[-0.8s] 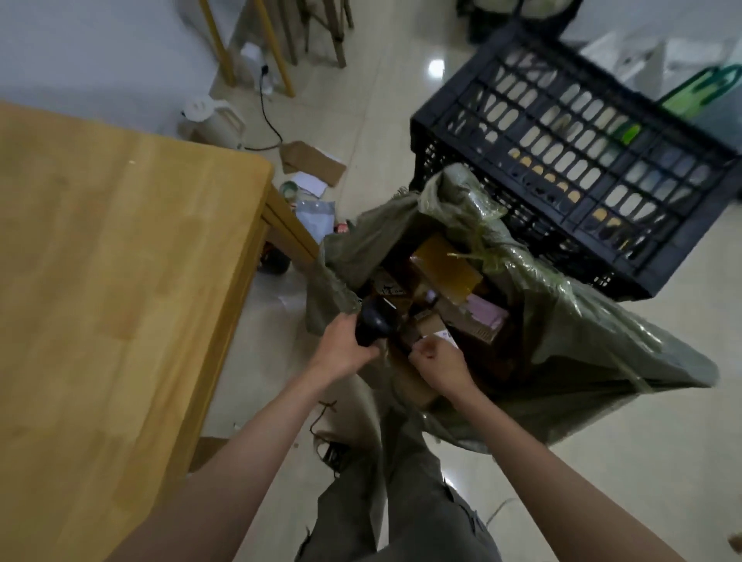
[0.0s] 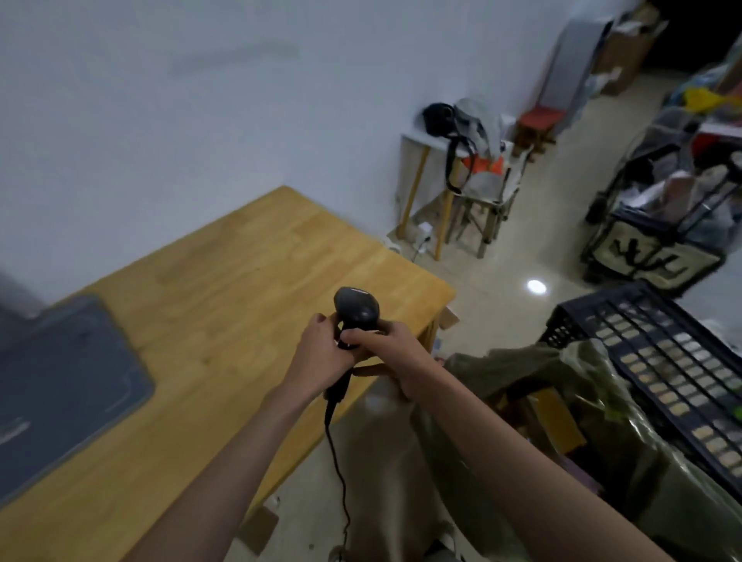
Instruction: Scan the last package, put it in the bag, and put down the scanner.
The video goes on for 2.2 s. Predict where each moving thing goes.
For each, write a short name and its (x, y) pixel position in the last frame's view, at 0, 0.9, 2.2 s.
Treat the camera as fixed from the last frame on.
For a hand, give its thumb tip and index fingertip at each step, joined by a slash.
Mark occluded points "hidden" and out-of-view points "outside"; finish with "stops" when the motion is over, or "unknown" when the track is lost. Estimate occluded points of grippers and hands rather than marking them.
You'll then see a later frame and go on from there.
black handheld barcode scanner: (351, 330) (94, 459) outside
left hand: (368, 342)/(355, 325) (122, 483)/(93, 479) outside
right hand: (342, 335)/(345, 329) (77, 465)/(94, 461) outside

